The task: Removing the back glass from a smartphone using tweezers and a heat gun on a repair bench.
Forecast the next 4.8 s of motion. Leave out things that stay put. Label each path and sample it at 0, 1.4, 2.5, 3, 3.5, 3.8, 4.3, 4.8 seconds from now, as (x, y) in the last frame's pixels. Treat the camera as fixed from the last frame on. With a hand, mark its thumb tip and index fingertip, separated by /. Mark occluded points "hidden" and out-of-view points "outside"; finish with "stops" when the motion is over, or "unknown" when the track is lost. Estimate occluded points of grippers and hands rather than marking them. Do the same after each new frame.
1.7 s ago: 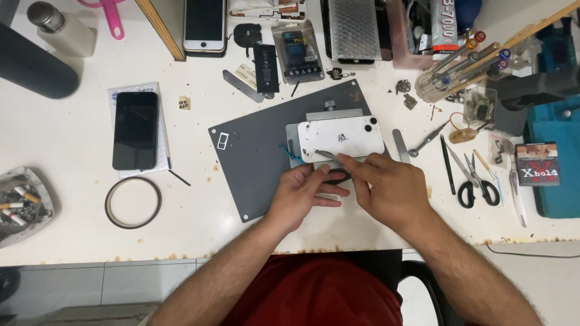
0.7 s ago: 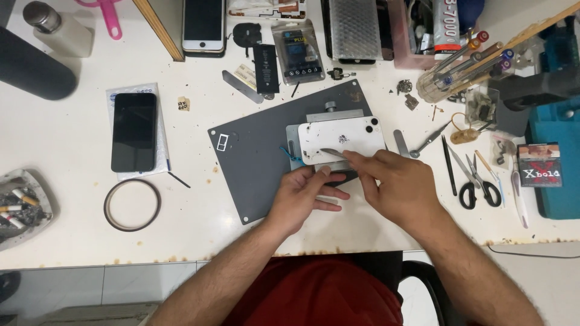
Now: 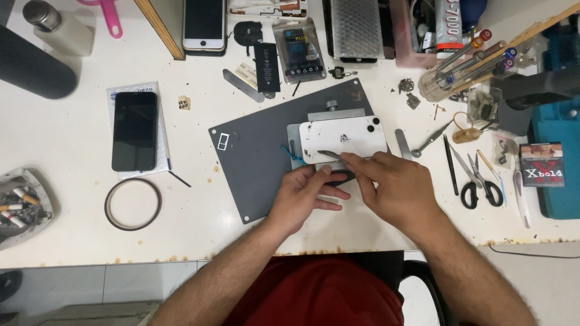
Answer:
metal scalpel: (337, 157) (393, 162) (383, 89) (324, 82) (318, 78) (318, 84) stops
left hand: (329, 166)/(338, 176) (318, 186)/(303, 192) (296, 150)/(287, 135) (297, 133)/(302, 137) (298, 132)/(304, 137) (299, 133)/(302, 136) (296, 137)/(299, 134) (299, 131)/(303, 138)
right hand: (359, 166)/(347, 157) (375, 168)/(386, 182) (367, 99)/(386, 108) (311, 110)/(352, 99) (316, 110)/(343, 108) (315, 112)/(347, 109) (325, 107)/(335, 107) (325, 108)/(330, 111)

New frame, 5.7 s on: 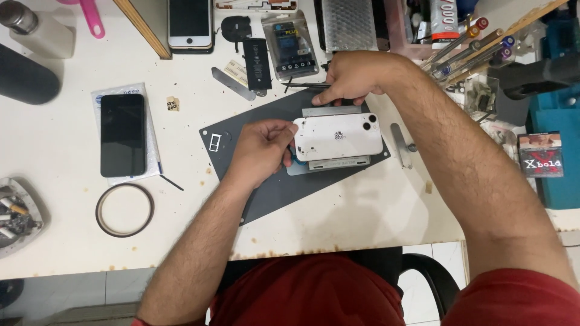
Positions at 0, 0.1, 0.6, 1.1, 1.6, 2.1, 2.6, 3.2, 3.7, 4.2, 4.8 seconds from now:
metal scalpel: (313, 85) (313, 85) (319, 82) (315, 80) (318, 82) (319, 85) (322, 85) (324, 85) (443, 106) (443, 175) (456, 194)
left hand: (295, 127)/(301, 134) (296, 127)/(301, 133) (296, 126)/(301, 132) (299, 126)/(304, 133) (299, 127)/(304, 134) (298, 126)/(301, 126) (298, 126)/(303, 121) (299, 126)/(303, 121) (290, 124)/(288, 115) (276, 125)/(278, 123) (230, 176)/(231, 168)
right hand: (312, 105)/(340, 106) (313, 106)/(340, 106) (322, 102)/(325, 104) (314, 102)/(332, 105) (312, 102)/(340, 106) (315, 101)/(329, 105) (316, 105)/(333, 105) (317, 101)/(330, 106) (443, 122)/(434, 119) (443, 182)/(445, 172) (529, 46)/(544, 47)

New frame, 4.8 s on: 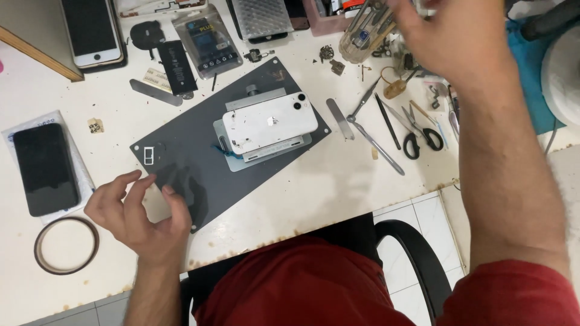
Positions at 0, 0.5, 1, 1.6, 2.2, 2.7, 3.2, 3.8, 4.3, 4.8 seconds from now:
black and red toothbrush: hidden hidden hidden (309, 196) (322, 108) (247, 130) (241, 133) (298, 115) (360, 83) hidden
left hand: (155, 186)/(152, 178) (156, 182)/(156, 178) (181, 191)/(180, 185) (307, 229)/(308, 221) (255, 208)/(249, 200) (224, 215)/(227, 214) (226, 210)/(231, 211) (225, 205)/(230, 208) (219, 173)/(210, 159) (233, 137)/(212, 116)

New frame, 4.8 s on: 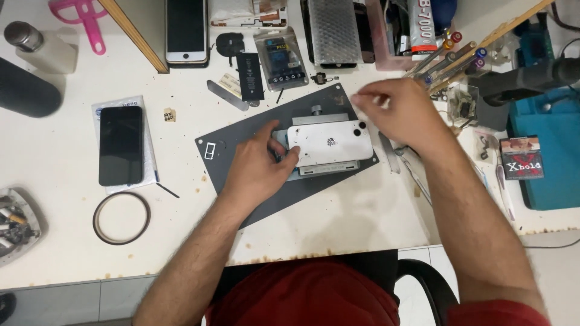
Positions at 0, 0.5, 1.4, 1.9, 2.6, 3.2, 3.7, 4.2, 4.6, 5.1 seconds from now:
black and red toothbrush: hidden hidden hidden (412, 141) (361, 167) (382, 168) (378, 166) (359, 141) (348, 145) (383, 170)
left hand: (294, 150)/(276, 127) (289, 160)/(281, 133) (279, 139)/(286, 136) (274, 145)/(273, 140) (199, 180)/(204, 179) (187, 183)/(193, 181) (193, 183)/(199, 181) (197, 179)/(204, 179) stops
right hand: (356, 104)/(357, 98) (307, 112)/(323, 114) (312, 105)/(314, 109) (422, 147)/(411, 142) (372, 179)/(362, 168) (394, 178)/(382, 167) (391, 177)/(378, 166) (372, 157)/(360, 143) (361, 162)/(349, 146) (393, 182)/(383, 168)

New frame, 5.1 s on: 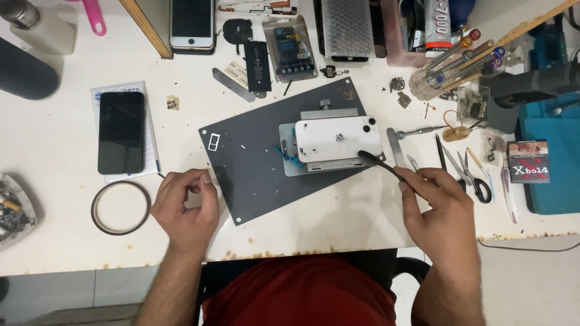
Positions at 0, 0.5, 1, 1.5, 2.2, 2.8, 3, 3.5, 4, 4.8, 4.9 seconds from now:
black and red toothbrush: (393, 171) (400, 173) (403, 169) (434, 140) (402, 125) stops
left hand: (201, 175)/(205, 174) (201, 175)/(207, 173) (202, 175)/(208, 173) (224, 172)/(218, 161) (346, 184)/(325, 144) (344, 181)/(322, 144) (343, 180)/(323, 144) (335, 173)/(321, 145) (335, 173)/(322, 146) (330, 172)/(316, 144) (317, 157)/(300, 138)
right hand: (402, 184)/(393, 169) (404, 180)/(394, 169) (404, 179)/(394, 167) (433, 149)/(433, 135) (318, 101)/(312, 109) (314, 110)/(324, 115) (313, 108)/(326, 115) (319, 111)/(327, 115) (309, 110)/(322, 119) (314, 110)/(331, 117) (317, 108)/(330, 115)

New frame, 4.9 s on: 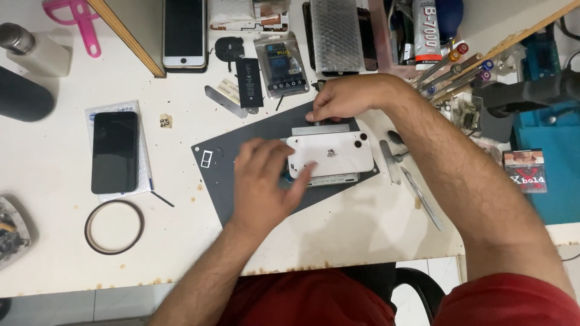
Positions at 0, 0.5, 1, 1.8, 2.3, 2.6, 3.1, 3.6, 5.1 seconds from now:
metal scalpel: (420, 197) (420, 197) (420, 197) (420, 197) (420, 197) (420, 197) (420, 197) (421, 189) (326, 191)
left hand: (310, 170)/(294, 151) (281, 151)/(286, 145) (283, 147)/(291, 148) (282, 146)/(291, 152) (280, 147)/(290, 151) (283, 147)/(292, 150) (287, 145)/(292, 149) (294, 156)/(286, 139) (314, 180)/(325, 184)
right hand: (311, 120)/(325, 125) (315, 120)/(318, 125) (315, 120)/(322, 125) (305, 123)/(321, 129) (308, 122)/(326, 129) (305, 119)/(324, 127) (422, 156)/(430, 157) (417, 200)/(418, 190) (344, 181)/(337, 168)

